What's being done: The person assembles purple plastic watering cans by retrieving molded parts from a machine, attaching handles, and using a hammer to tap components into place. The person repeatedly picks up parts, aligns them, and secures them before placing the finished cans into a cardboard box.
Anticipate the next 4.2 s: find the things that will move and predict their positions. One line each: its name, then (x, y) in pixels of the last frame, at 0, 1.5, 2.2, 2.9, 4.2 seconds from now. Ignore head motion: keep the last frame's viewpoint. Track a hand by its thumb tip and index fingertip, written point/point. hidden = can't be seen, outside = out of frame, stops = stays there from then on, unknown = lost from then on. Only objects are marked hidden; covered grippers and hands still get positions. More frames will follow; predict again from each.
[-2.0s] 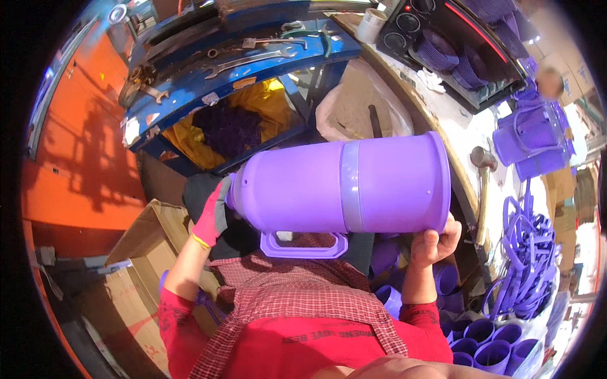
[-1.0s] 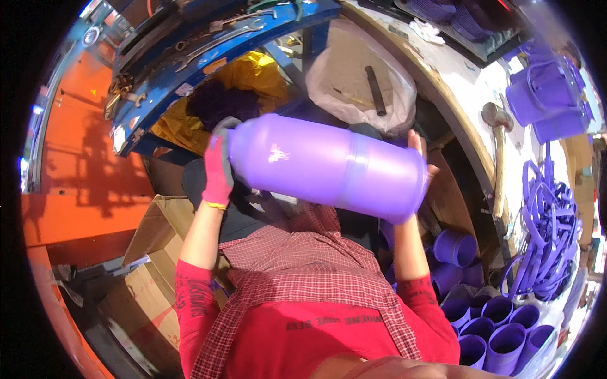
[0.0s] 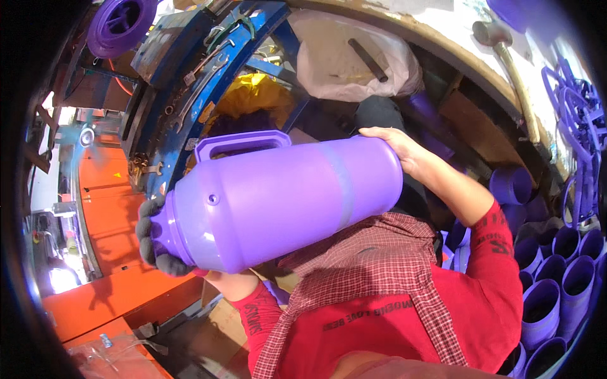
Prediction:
assembled purple plastic jug: (280, 204) (313, 172) (345, 222) (329, 230) (350, 172)
purple U-shaped carry handle: hidden hidden (300, 98) (288, 138) (311, 137)
left hand: (169, 263)/(143, 233) (303, 221)/(289, 210) (283, 204)/(283, 169) (286, 244)/(278, 208) (285, 269)/(270, 268)
right hand: (364, 126)/(356, 138) (396, 182)/(400, 182) (341, 111)/(335, 97) (344, 186)/(337, 187) (313, 143)/(305, 135)

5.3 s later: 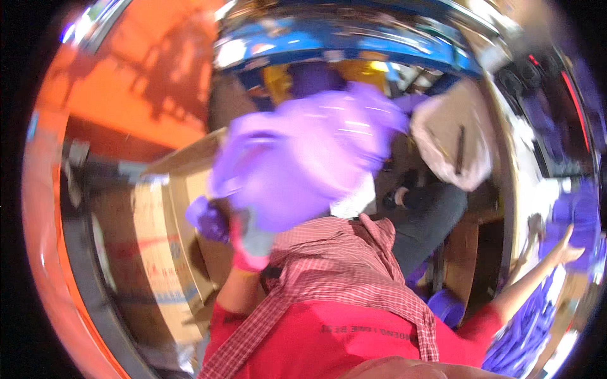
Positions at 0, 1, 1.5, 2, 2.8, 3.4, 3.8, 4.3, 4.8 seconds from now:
purple jug top with side handle: (299, 161) (372, 162) (363, 175) (349, 173) (359, 169) (359, 162) (356, 162) (359, 166) (383, 103)
purple jug top with side handle: (223, 187) (223, 187) (220, 186) (190, 205) hidden hidden hidden hidden hidden
dark metal pipe: (461, 151) (461, 151) (461, 151) (461, 151) (459, 143) (425, 175) (390, 155) (390, 154) (467, 128)
left hand: (249, 213)/(248, 197) (245, 224)/(232, 224) (254, 215)/(256, 212) (210, 245)/(223, 229) (345, 197)/(334, 155) (362, 185)/(354, 144) (362, 186)/(354, 148) (360, 190)/(356, 153) (361, 138)/(367, 109)
right hand: (566, 223)/(576, 236) (380, 168)/(404, 141) (368, 179)/(388, 153) (357, 179)/(375, 156) (457, 156)/(460, 155) (450, 169)/(451, 173) (392, 147)/(399, 149) (388, 143)/(393, 150) (457, 149)/(454, 143)

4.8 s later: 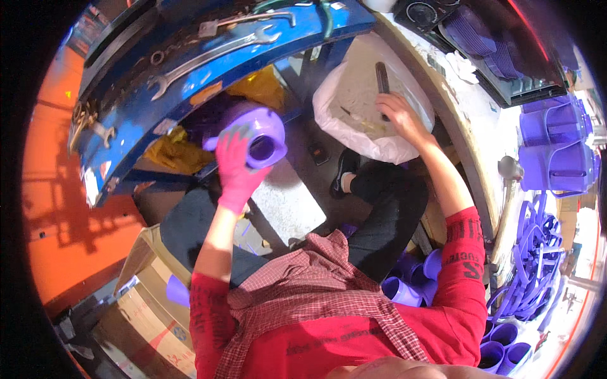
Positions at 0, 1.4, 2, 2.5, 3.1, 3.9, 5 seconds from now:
purple jug top with side handle: (252, 135) (232, 221) (234, 226) (236, 222) (405, 174) (471, 3) hidden
dark metal pipe: (383, 90) (386, 105) (386, 105) (386, 105) (386, 105) (386, 105) hidden
left hand: (265, 166)/(252, 136) (285, 240)/(254, 216) (284, 245)/(254, 222) (284, 243)/(259, 217) unknown
right hand: (381, 118)/(375, 113) (282, 249)/(266, 240) (279, 254)/(270, 242) (282, 254)/(274, 244) (439, 222)/(465, 189) (465, 87)/(526, 78) unknown

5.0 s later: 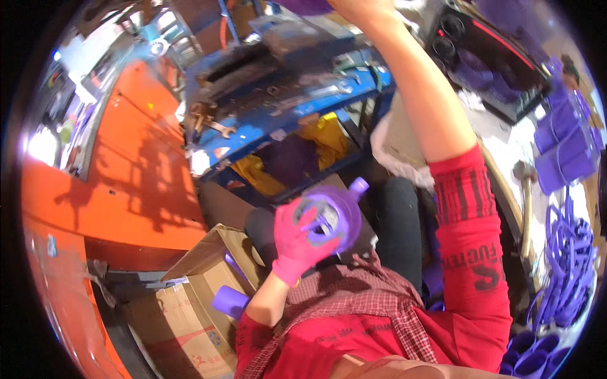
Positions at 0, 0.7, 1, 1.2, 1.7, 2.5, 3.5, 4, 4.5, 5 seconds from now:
purple jug top with side handle: (305, 5) hidden hidden hidden hidden hidden hidden hidden (253, 1) hidden
purple jug top with side handle: (327, 218) (342, 214) (345, 207) (344, 206) (343, 209) (337, 200) (336, 198) (340, 198) (346, 221) (349, 224)
dark metal pipe: hidden (420, 129) (439, 151) (378, 198) (347, 187) (422, 150) stops
left hand: (333, 236)/(321, 206) (344, 232)/(325, 208) (352, 223)/(332, 200) (357, 220)/(334, 199) (358, 223)/(337, 201) (338, 215)/(320, 187) (361, 221)/(349, 194) (361, 225)/(351, 198) (350, 239)/(327, 212) (330, 238)/(315, 217)
right hand: outside (422, 139)/(426, 132) (452, 146)/(451, 145) (426, 210)/(416, 203) (345, 173)/(352, 181) (397, 134)/(398, 131) (358, 224)/(353, 209) (360, 228)/(357, 222) (475, 75)/(473, 72) (477, 67)/(479, 63)

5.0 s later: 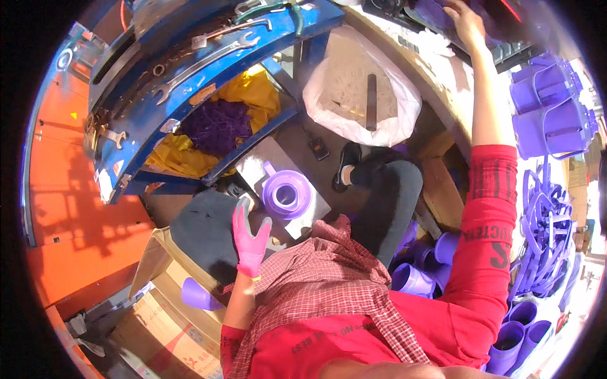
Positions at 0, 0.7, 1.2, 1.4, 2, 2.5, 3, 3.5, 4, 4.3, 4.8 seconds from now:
translucent purple collar ring: hidden (373, 99) (290, 196) (290, 198) (291, 196) stops
wooden-handled mallet: (505, 157) (505, 157) (505, 157) (505, 157) (505, 157) (505, 157) (459, 138) (300, 199) (484, 156) (498, 167) (515, 182)
pale cylindrical block: hidden hidden hidden hidden hidden hidden (244, 192) (283, 190) (293, 196) (226, 197) hidden
purple cylindrical jug base: hidden hidden hidden hidden hidden hidden hidden hidden hidden (421, 311) (403, 304)
left hand: (268, 222)/(246, 201) (284, 228)/(247, 191) (277, 223)/(262, 189) (275, 227)/(262, 191) (278, 224)/(265, 197) (211, 228)/(206, 222) (242, 220)/(220, 177) (285, 222)/(273, 171) (301, 226)/(314, 181) (226, 222)/(197, 177) (204, 229)/(193, 217)
right hand: (446, 6)/(449, 2) (420, 90)/(408, 92) (310, 206)/(312, 186) (302, 217)/(310, 184) (304, 214)/(306, 184) (427, 176)/(442, 152) (455, 140)/(452, 139) (308, 209)/(304, 183) (460, 156)/(469, 148) (491, 190)/(496, 185) (419, 278)/(424, 284)

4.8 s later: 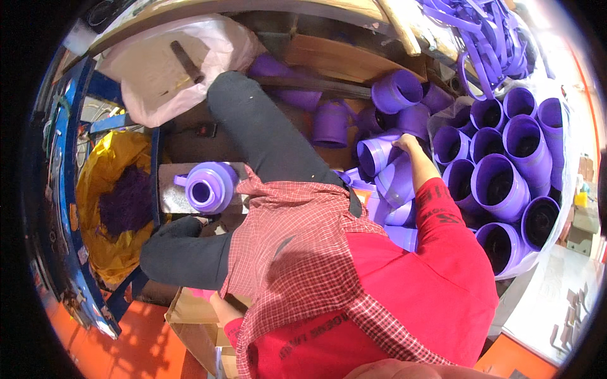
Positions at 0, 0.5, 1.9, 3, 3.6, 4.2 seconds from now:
purple jug top with side handle: (209, 187) (214, 182) (169, 202) (160, 247) (153, 241) (120, 268)
translucent purple collar ring: (207, 188) (216, 182) (151, 251) (145, 293) (124, 284) (97, 313)
purple cylindrical jug base: (398, 176) (317, 97) (196, 123) (203, 161) (223, 155) (164, 204)
left hand: (198, 273)/(185, 274) (210, 214)/(202, 180) (141, 274)/(134, 251) (136, 323)/(119, 308) (120, 310)/(103, 290) (91, 313)/(73, 301)
right hand: (390, 143)/(401, 143) (364, 86)/(372, 83) (286, 99)/(292, 94) (221, 79)/(223, 102) (252, 120)/(258, 135) (325, 98)/(328, 98)

